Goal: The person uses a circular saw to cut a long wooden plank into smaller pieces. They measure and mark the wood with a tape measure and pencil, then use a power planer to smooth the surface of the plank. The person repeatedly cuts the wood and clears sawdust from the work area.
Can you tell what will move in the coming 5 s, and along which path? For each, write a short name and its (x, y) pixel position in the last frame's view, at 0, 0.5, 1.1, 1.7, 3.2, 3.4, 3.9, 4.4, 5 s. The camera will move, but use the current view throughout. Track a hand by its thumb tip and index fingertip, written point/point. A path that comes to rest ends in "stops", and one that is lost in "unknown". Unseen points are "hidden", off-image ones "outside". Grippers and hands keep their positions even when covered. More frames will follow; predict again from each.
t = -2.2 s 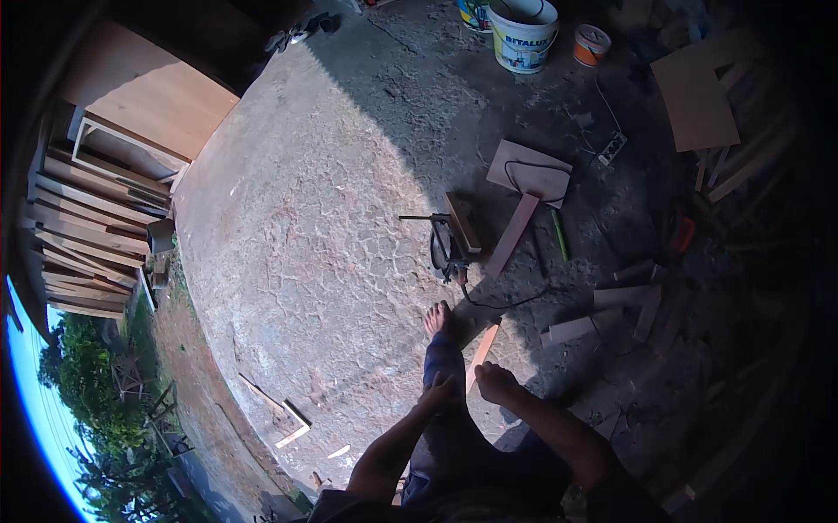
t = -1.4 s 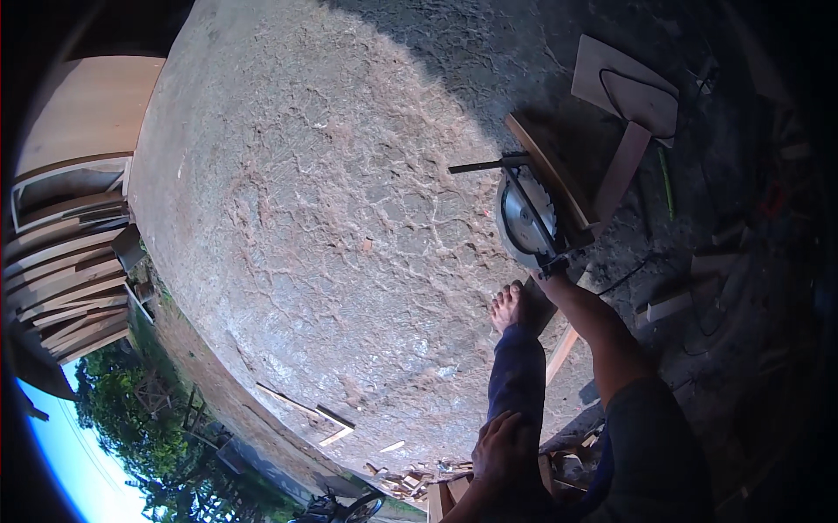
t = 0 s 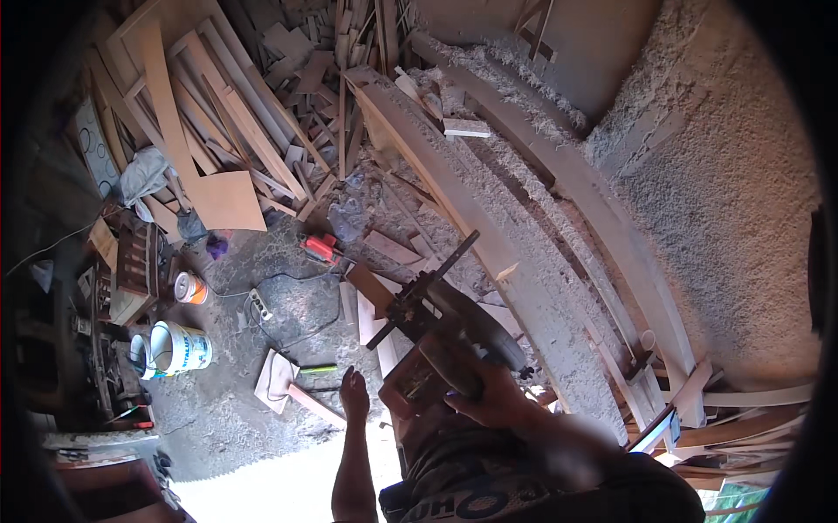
circular saw with wooden edge guide: (443, 343) (508, 269) (515, 269) (527, 288) (504, 262) (487, 257) (456, 259) (445, 261) (437, 259)
left hand: (359, 377)/(353, 367) (443, 249)/(458, 227) (486, 281)/(479, 281) (476, 284)/(474, 276) (485, 289)/(470, 282) (487, 287)/(473, 278) stops
right hand: (450, 397)/(452, 343) (514, 346)/(521, 308) (522, 330)/(528, 296) (511, 325)/(519, 287) (522, 329)/(528, 296) (527, 330)/(531, 305) (532, 328)/(536, 315) (531, 327)/(534, 315) (529, 324)/(530, 320)

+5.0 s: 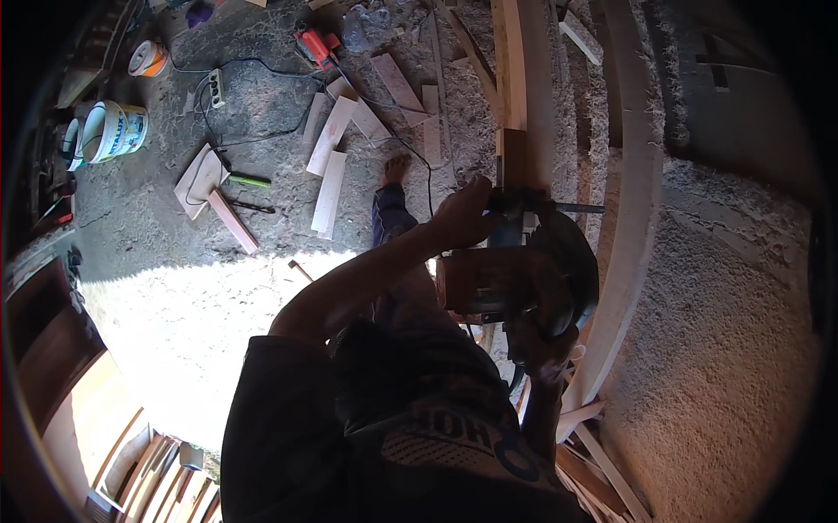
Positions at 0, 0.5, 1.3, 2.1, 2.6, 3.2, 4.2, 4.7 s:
left hand: (495, 216)/(486, 194) (483, 215)/(481, 209) (493, 214)/(490, 197) (481, 207)/(493, 202) (498, 214)/(495, 200) (495, 181)/(528, 171) (512, 164)/(520, 157) (520, 159)/(530, 146)
right hand: (521, 320)/(523, 313) (515, 323)/(528, 310) (513, 321)/(527, 309) (504, 316)/(528, 280) (505, 317)/(521, 289) (508, 321)/(530, 287) (519, 317)/(536, 292) (508, 320)/(524, 304)

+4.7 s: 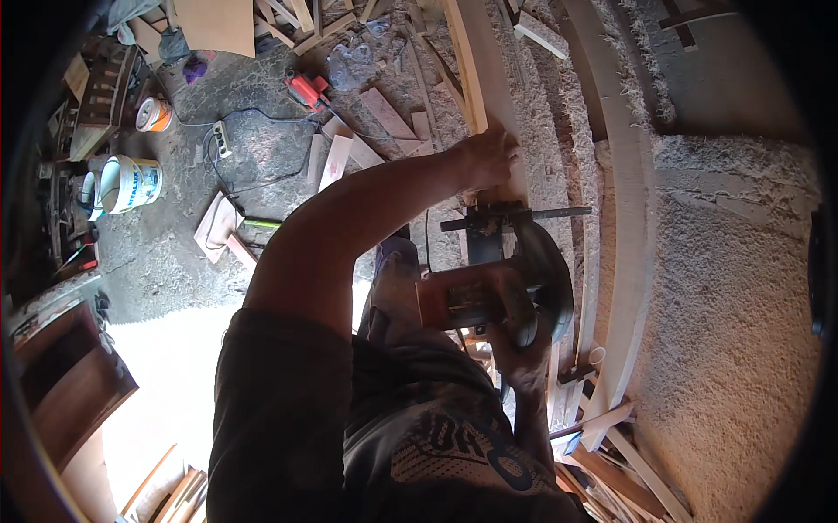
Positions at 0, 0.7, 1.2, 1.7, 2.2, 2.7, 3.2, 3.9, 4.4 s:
circular saw with wooden edge guide: (503, 277) (504, 276) (501, 269) (495, 309) (494, 318) (498, 290) (502, 279) (502, 277) (502, 269)
left hand: (498, 170)/(506, 155) (492, 172)/(502, 162) (495, 169)/(504, 160) (483, 167)/(507, 155) (471, 160)/(496, 153) (469, 153)/(486, 142) (479, 168)/(507, 157) stops
right hand: (494, 326)/(509, 310) (494, 330)/(506, 317) (497, 318)/(509, 298) (482, 359)/(499, 329) (476, 371)/(501, 336) (483, 341)/(500, 306) (483, 331)/(498, 306) (484, 328)/(500, 299) (483, 322)/(500, 295)

